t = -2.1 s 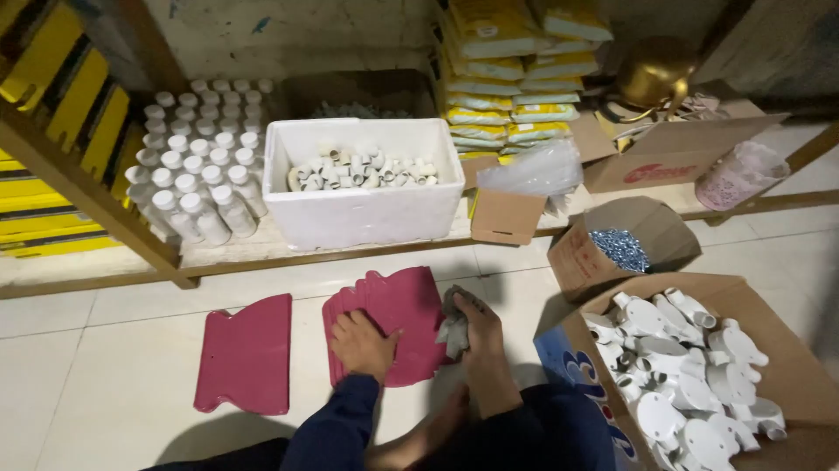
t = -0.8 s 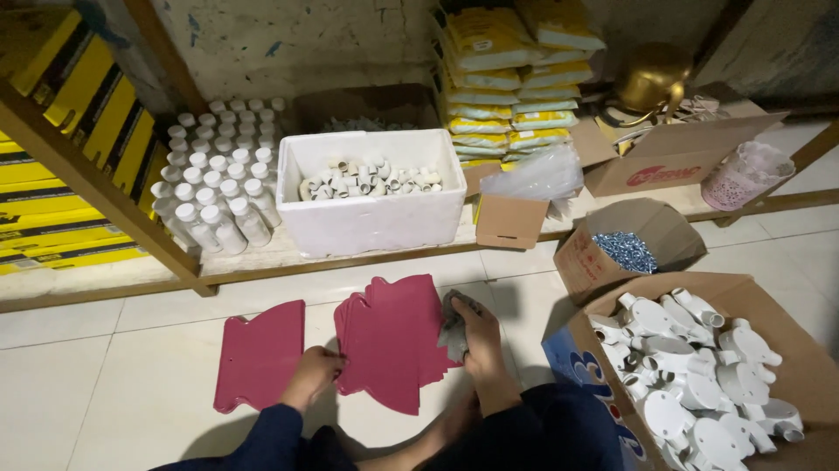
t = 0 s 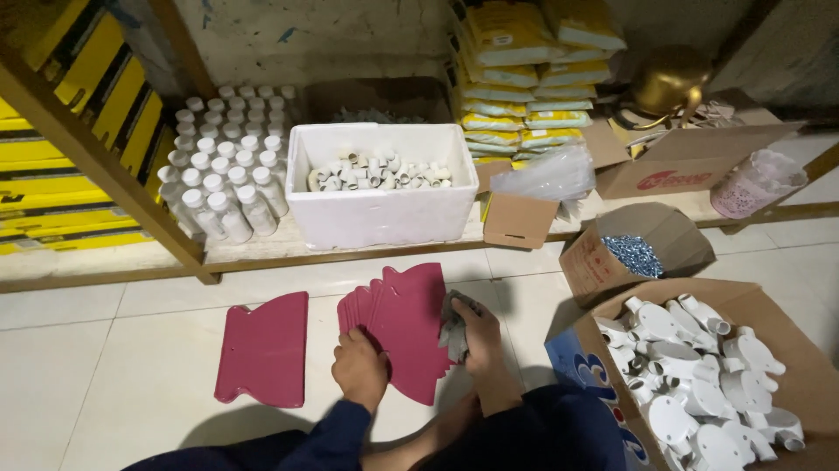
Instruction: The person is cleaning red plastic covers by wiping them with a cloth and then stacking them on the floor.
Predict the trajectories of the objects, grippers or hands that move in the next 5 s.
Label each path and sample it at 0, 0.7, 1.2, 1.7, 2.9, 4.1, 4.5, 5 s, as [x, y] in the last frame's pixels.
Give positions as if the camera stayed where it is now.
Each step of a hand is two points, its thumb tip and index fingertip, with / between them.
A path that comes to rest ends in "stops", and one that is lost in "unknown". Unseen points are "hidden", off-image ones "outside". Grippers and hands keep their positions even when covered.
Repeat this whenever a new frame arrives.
gray cleaning cloth: [454, 328] [452, 330] [442, 323] [433, 302] [439, 307] hidden [407, 310] [429, 296]
red plastic cover: [406, 332] [408, 334] [417, 335] [415, 340] [412, 295] [424, 306] [430, 314] [446, 335]
left hand: [389, 355]/[359, 340] [383, 353]/[364, 335] [398, 355]/[379, 330] [410, 404]/[412, 363] [361, 301]/[394, 290] [374, 305]/[378, 287] [374, 317]/[391, 301] [387, 329]/[390, 324]
right hand: [455, 300]/[456, 303] [453, 302]/[453, 303] [447, 301]/[443, 301] [426, 325]/[434, 291] [415, 335]/[413, 293] [470, 297]/[468, 293] [386, 352]/[372, 313] [406, 328]/[402, 288]

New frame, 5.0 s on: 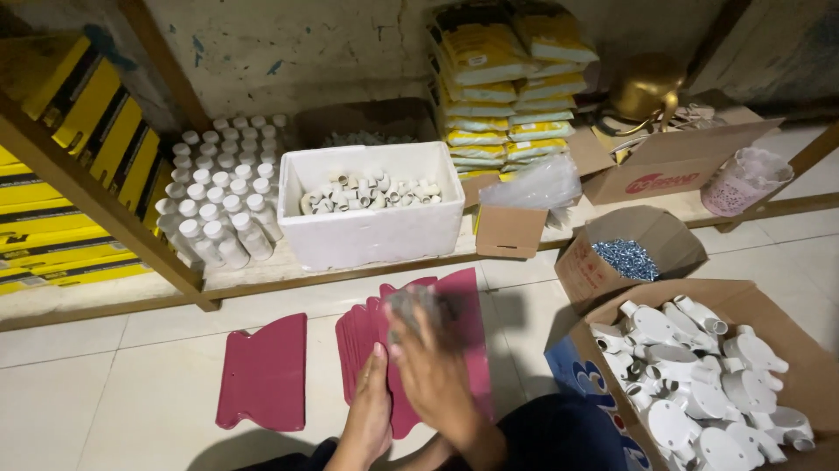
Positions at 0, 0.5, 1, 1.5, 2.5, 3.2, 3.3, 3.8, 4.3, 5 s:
gray cleaning cloth: [414, 313] [455, 308] [423, 327] [385, 353] [447, 334] [441, 325] [441, 332] [412, 381] [421, 358] [398, 372]
red plastic cover: [437, 351] [430, 354] [429, 342] [371, 292] [376, 320] [263, 366] stops
red plastic cover: hidden hidden hidden hidden [407, 353] [407, 353] [407, 353] [412, 333] [408, 328] [350, 327]
left hand: [377, 348]/[382, 343] [372, 340]/[383, 340] [383, 337]/[408, 328] [307, 308]/[333, 287] [299, 298]/[346, 332] [227, 382]/[224, 386] [223, 395]/[224, 401] [303, 380]/[203, 364] [309, 399]/[224, 356] [311, 319]/[327, 312]
right hand: [393, 346]/[387, 307] [460, 312]/[474, 281] [407, 343]/[433, 295] [391, 377]/[368, 347] [441, 337]/[437, 326] [436, 332]/[438, 324] [438, 343]/[439, 335] [410, 413]/[418, 355] [418, 374]/[422, 350] [402, 375]/[387, 361]

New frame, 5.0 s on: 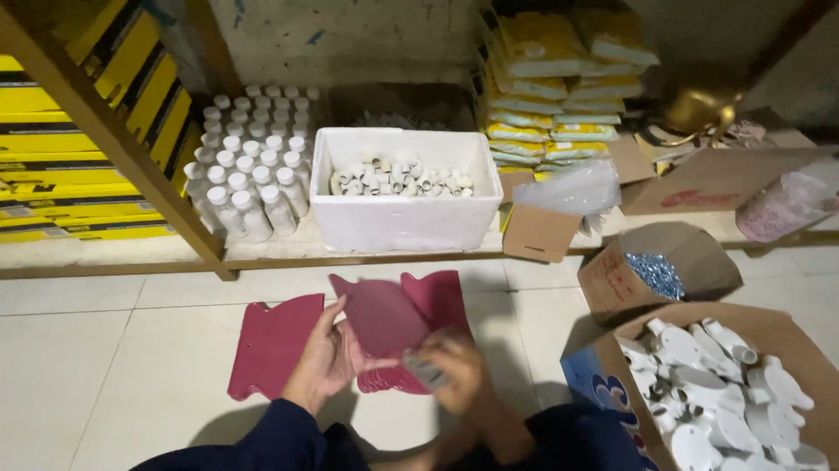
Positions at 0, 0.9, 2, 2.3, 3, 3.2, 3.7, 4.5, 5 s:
gray cleaning cloth: [425, 368] [422, 325] [496, 312] [412, 331] [500, 311] [490, 336] [462, 334] [409, 329] [395, 343]
red plastic cover: [384, 318] [458, 360] [447, 345] [446, 318] [397, 288] [385, 272] [465, 349] [430, 345] [405, 317]
left hand: [339, 303]/[351, 297] [403, 355]/[419, 336] [390, 345]/[392, 336] [371, 329]/[415, 312] [337, 301]/[350, 280] [323, 299]/[315, 291] [391, 334]/[402, 297] [371, 334]/[392, 323] [349, 326]/[384, 331]
right hand: [429, 371]/[415, 355] [406, 354]/[396, 312] [508, 312]/[508, 280] [401, 363]/[392, 319] [505, 309]/[496, 285] [506, 306]/[491, 318] [499, 311]/[485, 308] [393, 366]/[381, 328] [372, 386]/[360, 349]

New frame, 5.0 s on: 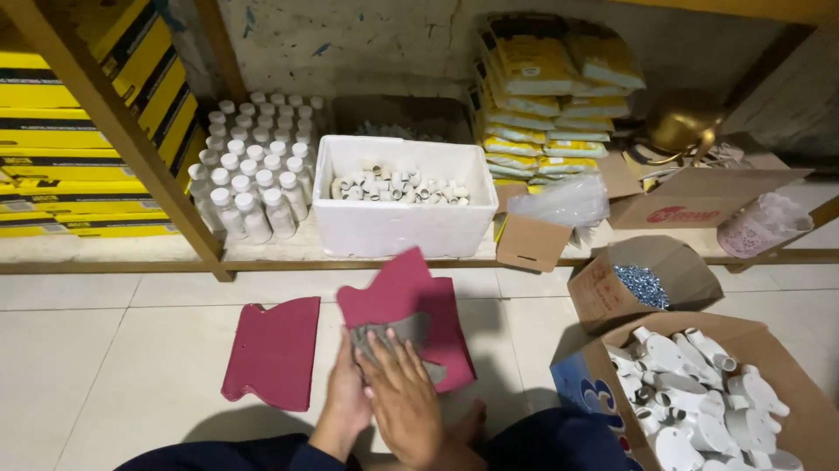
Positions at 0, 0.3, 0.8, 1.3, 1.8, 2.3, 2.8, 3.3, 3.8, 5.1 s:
gray cleaning cloth: [391, 345] [429, 326] [470, 336] [462, 342] [460, 343] [456, 344] [454, 340] [458, 337] [459, 334] [541, 303]
red plastic cover: [400, 321] [354, 300] [285, 307] [271, 326] [284, 346] stops
red plastic cover: hidden hidden [426, 332] [426, 332] [426, 332] [426, 332] [426, 332] [426, 332] [424, 332] [444, 334]
left hand: [345, 328]/[379, 334] [295, 300]/[324, 301] [263, 319]/[278, 316] [252, 349]/[262, 331] [254, 348]/[245, 322] [321, 367]/[250, 319] [324, 361]/[245, 325] [406, 334]/[387, 330] [408, 348]/[392, 347] [413, 401]/[409, 341]
right hand: [367, 387]/[356, 350] [445, 327]/[433, 303] [483, 312]/[482, 307] [474, 319]/[470, 317] [465, 318]/[464, 316] [462, 320]/[464, 319] [463, 321]/[461, 318] [470, 314]/[468, 312] [471, 313]/[468, 310] [549, 301]/[541, 283]

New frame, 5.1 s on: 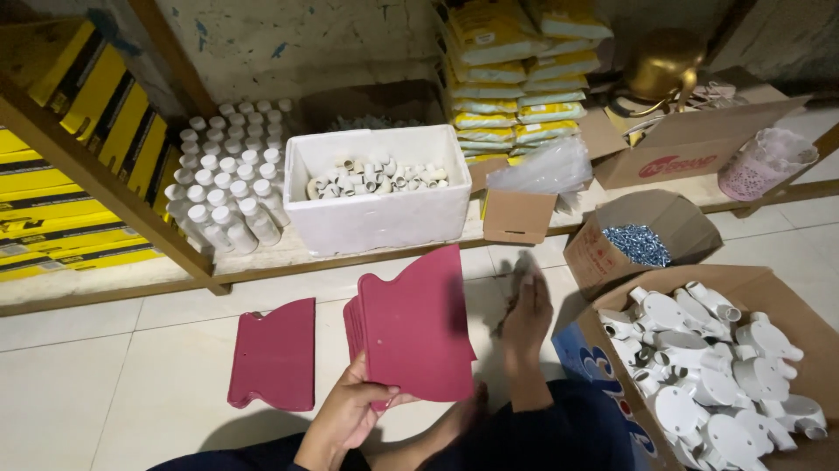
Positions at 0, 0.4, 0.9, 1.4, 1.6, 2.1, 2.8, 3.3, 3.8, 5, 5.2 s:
gray cleaning cloth: [522, 281] [382, 336] [386, 330] [474, 329] [473, 325] [469, 315] [426, 313] [395, 329] [414, 326] [438, 340] [433, 342]
red plastic cover: [416, 326] [412, 309] [383, 291] [403, 338] [411, 322] [386, 315] [435, 349] [393, 298] [362, 289] [293, 340] [284, 353]
left hand: [397, 394]/[392, 334] [357, 332]/[387, 323] [345, 313]/[376, 304] [333, 363]/[378, 344] [350, 328]/[351, 300] [342, 320]/[338, 314] [372, 345]/[379, 337] [334, 310]/[355, 290] [301, 302]/[337, 290] [257, 334]/[254, 322] [243, 341]/[241, 334]
right hand: [529, 279]/[521, 261] [367, 370]/[353, 333] [381, 360]/[366, 325] [474, 290]/[450, 310] [448, 313]/[431, 300] [473, 301]/[466, 295] [408, 326]/[416, 279] [371, 363]/[363, 320] [402, 356]/[387, 315] [424, 301]/[436, 307] [423, 306]/[441, 309]

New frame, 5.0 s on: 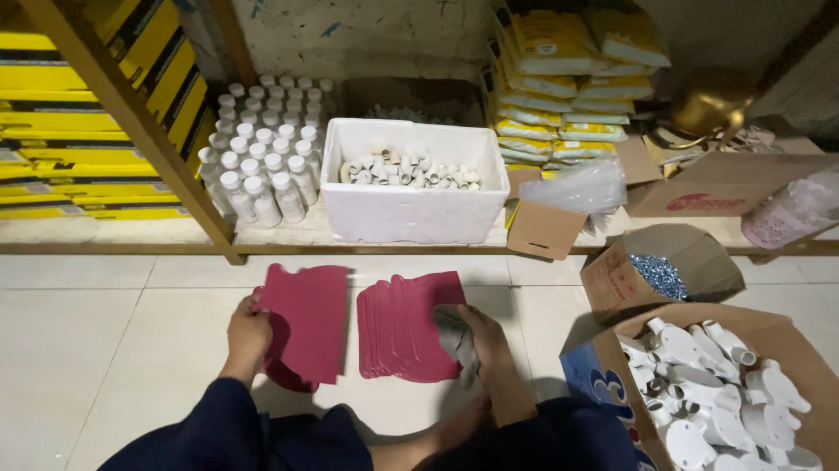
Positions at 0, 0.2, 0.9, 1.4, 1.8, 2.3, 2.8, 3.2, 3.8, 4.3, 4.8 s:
gray cleaning cloth: [456, 340] [451, 342] [457, 337] [465, 333] [472, 330] [479, 319] [472, 311] [470, 311] [482, 303] [438, 318] [507, 317]
red plastic cover: [304, 322] [289, 333] stops
red plastic cover: [427, 326] [427, 326] [427, 326] [427, 326] [428, 322] [430, 320] [454, 333] [464, 340] [455, 327] [447, 286] [404, 253]
left hand: [271, 311]/[269, 299] [252, 317]/[249, 309] [306, 317]/[308, 307] [407, 313]/[407, 317] [394, 313]/[397, 314] [422, 329]/[417, 323] [437, 379]/[443, 323] [446, 391]/[440, 324] [443, 368]/[443, 330] [407, 305]/[437, 299] [379, 291]/[371, 273]
right hand: [449, 300]/[456, 307] [447, 304]/[460, 310] [457, 301]/[470, 306] [470, 299]/[480, 304] [478, 294]/[480, 300] [514, 299]/[495, 302] [471, 305]/[487, 268] [459, 312]/[469, 270] [462, 318]/[488, 275] [422, 350]/[423, 301] [528, 292]/[502, 288]

